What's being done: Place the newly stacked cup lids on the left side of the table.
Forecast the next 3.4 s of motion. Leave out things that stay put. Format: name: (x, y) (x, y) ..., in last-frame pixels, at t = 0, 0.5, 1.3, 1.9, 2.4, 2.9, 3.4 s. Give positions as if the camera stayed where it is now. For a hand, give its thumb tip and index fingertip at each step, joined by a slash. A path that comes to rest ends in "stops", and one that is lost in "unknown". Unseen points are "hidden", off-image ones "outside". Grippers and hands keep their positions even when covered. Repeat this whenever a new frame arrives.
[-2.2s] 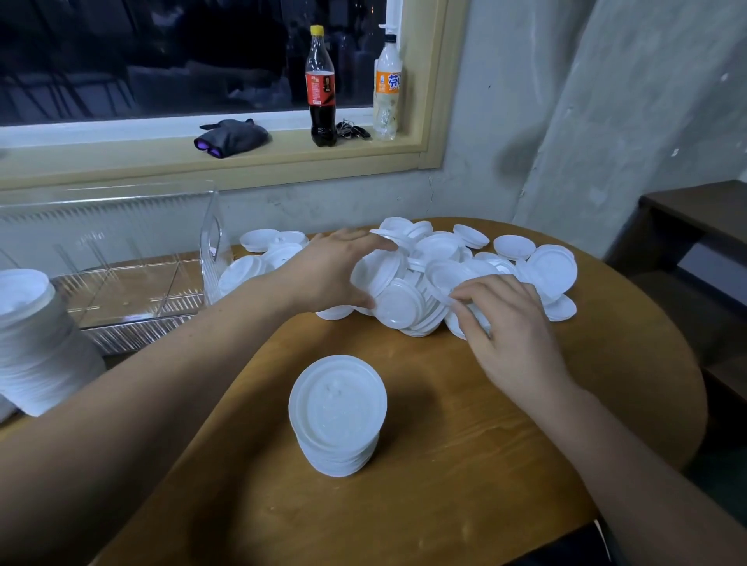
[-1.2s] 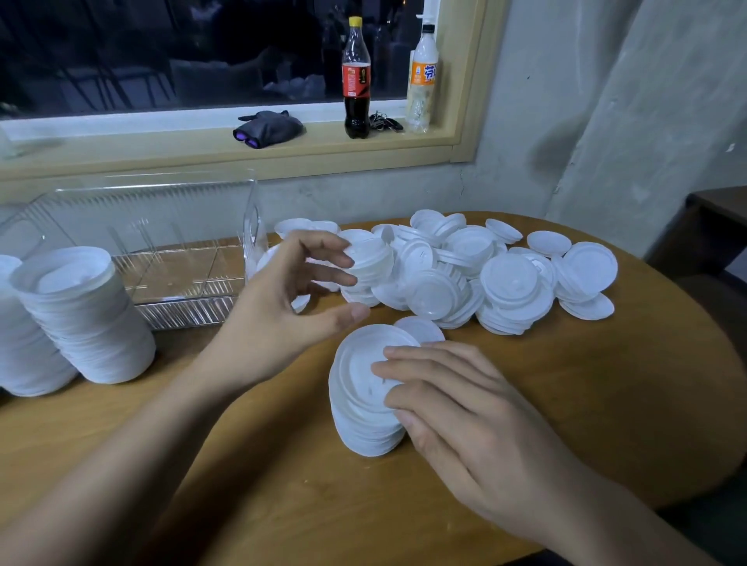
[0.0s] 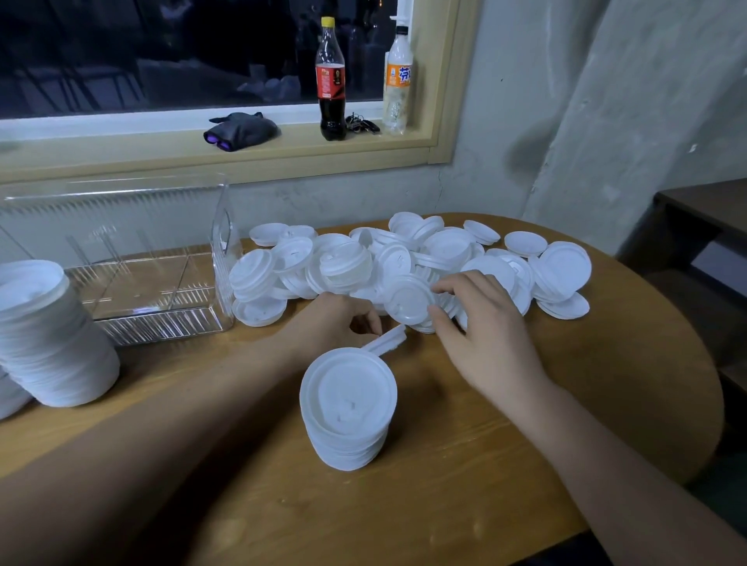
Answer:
white cup lid: (384, 342) (390, 355) (329, 326) (325, 399) hidden hidden hidden
white cup lid: (409, 299) (410, 298) (408, 287) (360, 356) (356, 379) stops
left hand: (381, 339)/(377, 337) (379, 339)/(375, 339) (318, 292)/(315, 296) (332, 325)/(337, 332) (337, 342)/(335, 352) (327, 280)/(323, 310) (328, 280)/(329, 254)
right hand: (436, 309)/(437, 293) (421, 299)/(433, 280) (422, 302)/(425, 301) (384, 403)/(382, 410) (374, 427)/(367, 434) (412, 354)/(393, 347) (416, 296)/(405, 280)

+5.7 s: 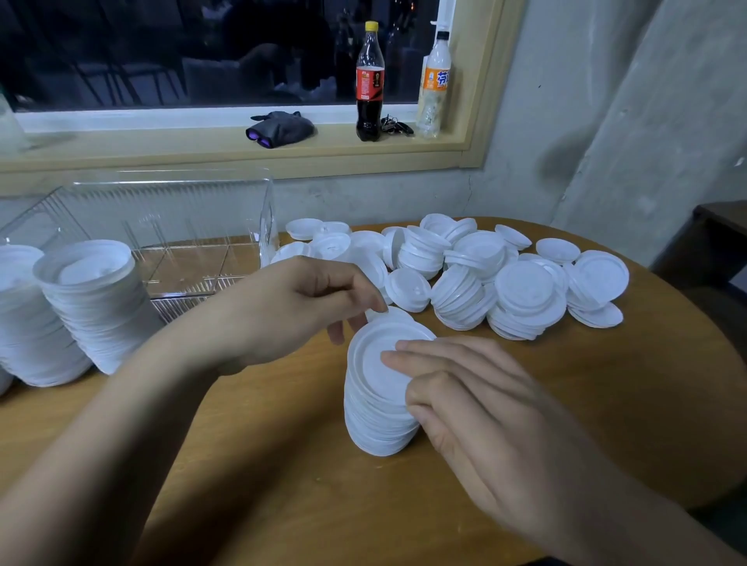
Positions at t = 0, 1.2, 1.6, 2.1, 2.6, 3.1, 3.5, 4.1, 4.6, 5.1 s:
tall stack of white cup lids: (383, 394) (383, 394) (383, 394) (383, 394) (383, 394) (383, 394) (386, 391) (383, 386) (381, 379) (328, 386)
white cup lid: (390, 315) (390, 319) (378, 318) (364, 288) (405, 308) (401, 365) hidden hidden hidden hidden
white cup lid: (409, 288) (403, 288) (402, 292) (410, 289) (438, 242) (430, 305) (412, 337) (396, 345) (390, 331) (332, 345)
left hand: (365, 295)/(380, 315) (369, 344)/(376, 330) (351, 340)/(362, 333) (337, 299)/(341, 297) (373, 335)/(375, 332) (372, 394)/(376, 372) (382, 419)/(401, 290) (380, 397)/(409, 287) (383, 473)/(359, 351) (339, 467)/(310, 381)
right hand: (437, 424)/(438, 437) (433, 294)/(406, 283) (407, 288)/(377, 290) (436, 278)/(419, 274) (455, 267)/(464, 264) (456, 352)/(464, 348) (434, 380)/(438, 379) (408, 395)/(387, 380) (406, 382)/(393, 369) (346, 398)/(338, 383)

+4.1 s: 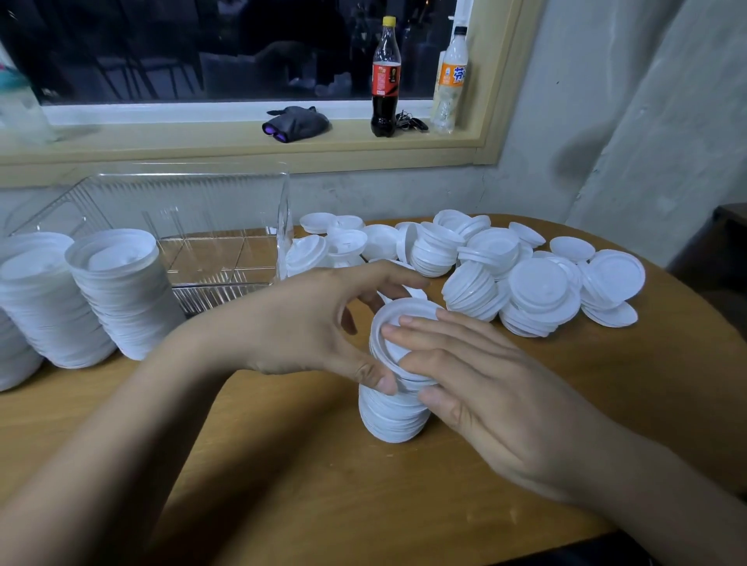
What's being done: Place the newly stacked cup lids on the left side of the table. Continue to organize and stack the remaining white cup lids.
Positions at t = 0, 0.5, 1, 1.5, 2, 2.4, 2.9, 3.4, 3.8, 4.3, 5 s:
tall stack of white cup lids: (398, 376) (395, 367) (346, 367) (160, 383) (18, 382) outside outside outside stops
white cup lid: (412, 336) (405, 323) (350, 333) (117, 349) outside outside outside outside outside hidden hidden
white cup lid: hidden (311, 292) (311, 292) (311, 292) (311, 292) (311, 292) (311, 292) (311, 292) (311, 292) (315, 290) (334, 320)
left hand: (396, 386)/(426, 280) (395, 461)/(373, 343) (352, 454)/(325, 370) (155, 481)/(111, 404) outside outside outside (35, 462)/(12, 418) (262, 385)/(250, 359) (322, 318)/(328, 299) (333, 342)/(337, 334)
right hand: (423, 384)/(402, 370) (421, 372)/(408, 360) (364, 385)/(355, 371) (108, 411)/(101, 390) outside outside outside (112, 366)/(74, 322) (311, 344)/(294, 315) (416, 308)/(418, 301) (416, 316)/(414, 318)

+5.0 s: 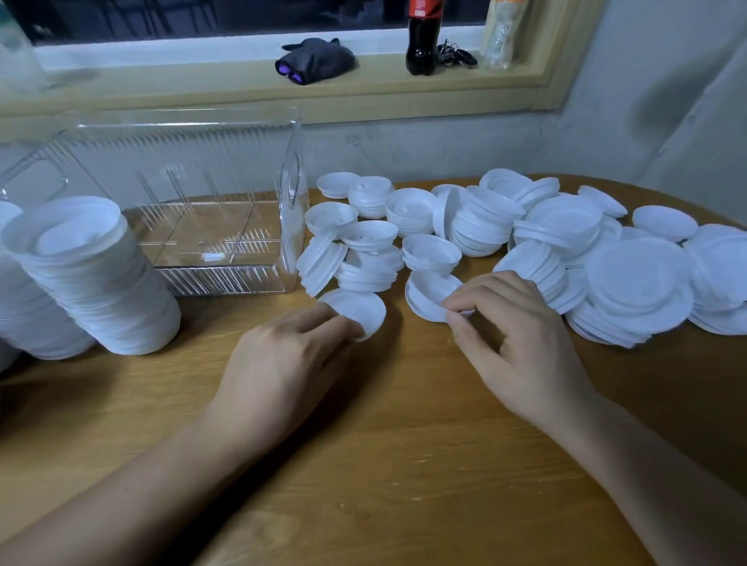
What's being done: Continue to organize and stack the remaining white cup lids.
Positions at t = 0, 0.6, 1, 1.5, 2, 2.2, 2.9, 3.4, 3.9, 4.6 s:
white cup lid: (353, 313) (376, 392) (378, 390) (378, 390) (378, 390) hidden hidden hidden hidden hidden
white cup lid: (437, 292) (382, 357) (378, 378) (379, 381) (379, 381) hidden hidden hidden hidden hidden
white cup lid: (366, 273) (366, 273) (366, 273) (381, 305) (378, 328) (385, 361) (372, 381) hidden hidden hidden
white cup lid: hidden (439, 299) (439, 299) (439, 298) (443, 303) (433, 307) (379, 361) (378, 368) stops
white cup lid: (431, 253) (431, 253) (431, 253) (431, 253) (431, 253) (431, 253) (431, 253) (431, 253) (431, 253) (432, 308)
white cup lid: hidden (330, 295) (330, 295) (330, 295) (330, 295) (330, 295) (330, 295) (330, 295) (330, 295) (316, 329)
left hand: (350, 344)/(354, 335) (338, 371)/(339, 367) (332, 329)/(344, 316) (353, 311)/(353, 307) (341, 354)/(343, 348) (355, 386)/(358, 381) (387, 425)/(361, 317) (388, 425)/(366, 314) (338, 346)/(334, 306) (336, 364)/(320, 305)
right hand: (458, 316)/(454, 319) (408, 383)/(408, 388) (407, 410)/(404, 415) (455, 330)/(445, 318) (458, 327)/(448, 326) (453, 329)/(444, 323) (405, 394)/(398, 399) (401, 400)/(398, 407) (439, 324)/(421, 313) (442, 338)/(433, 320)

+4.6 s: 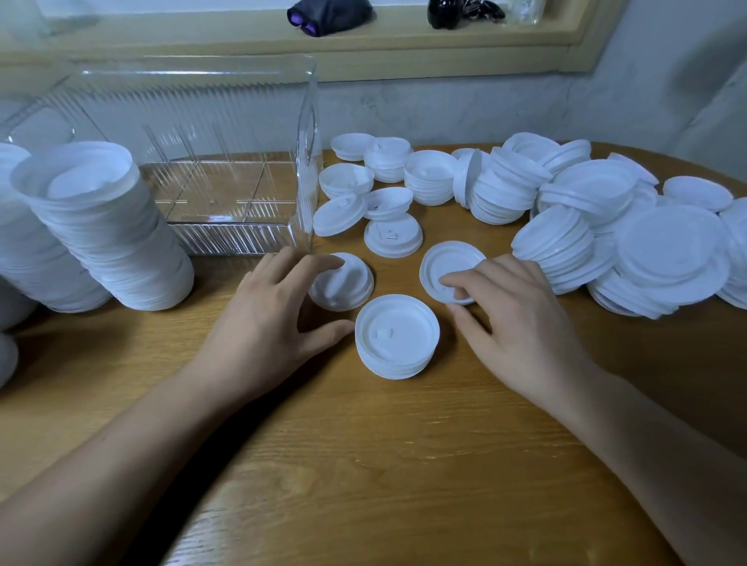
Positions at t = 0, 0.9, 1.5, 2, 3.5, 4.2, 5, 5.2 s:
white cup lid: (453, 271) (393, 315) (394, 324) (399, 323) hidden hidden hidden hidden
white cup lid: (341, 281) (326, 289) (328, 297) (323, 269) (399, 319) hidden hidden hidden
white cup lid: (388, 203) (388, 203) (388, 203) (388, 203) (410, 238) (414, 313) stops
white cup lid: (340, 215) (340, 215) (340, 215) (340, 215) (340, 215) (340, 215) (348, 225) (354, 255)
white cup lid: (393, 235) (393, 235) (393, 235) (393, 235) (393, 235) (393, 235) (404, 241) (418, 254)
left hand: (351, 326)/(336, 267) (351, 318)/(330, 252) (360, 325)/(336, 252) (355, 302)/(317, 227) (405, 359)/(389, 281) (370, 307)/(373, 270) (353, 276)/(357, 228) (361, 289)/(357, 238)
right hand: (460, 304)/(452, 286) (424, 348)/(424, 356) (397, 376)/(383, 345) (442, 291)/(429, 282) (440, 260)/(429, 262) (441, 322)/(429, 310) (427, 261)/(414, 243) (422, 278)/(424, 246)

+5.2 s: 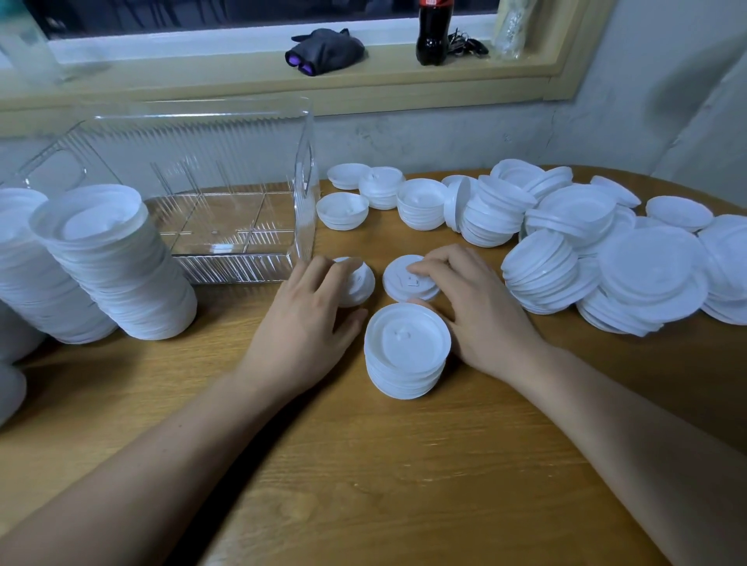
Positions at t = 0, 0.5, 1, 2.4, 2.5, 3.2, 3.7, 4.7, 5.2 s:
white cup lid: (350, 281) (350, 292) (343, 283) (403, 345) hidden hidden hidden hidden hidden
white cup lid: (411, 279) (414, 276) (446, 286) (418, 308) (408, 331) (445, 326) stops
white cup lid: hidden hidden hidden (537, 254) (537, 254) (537, 254) (537, 254) (449, 226) (422, 290)
white cup lid: hidden hidden hidden hidden hidden hidden (607, 304) (553, 293) (568, 278)
left hand: (357, 313)/(352, 265) (369, 308)/(348, 256) (367, 293)/(332, 243) (411, 372)/(407, 307) (413, 374)/(407, 300) (440, 372)/(423, 284) (472, 256)/(477, 245) (456, 253)/(451, 218) (431, 329)/(413, 261)
right hand: (416, 302)/(417, 270) (408, 297)/(424, 251) (467, 266)/(448, 281) (445, 341)/(443, 343) (434, 357)/(432, 362) (524, 277)/(515, 262) (582, 302)/(590, 274) (579, 322)/(573, 328) (594, 327)/(590, 332)

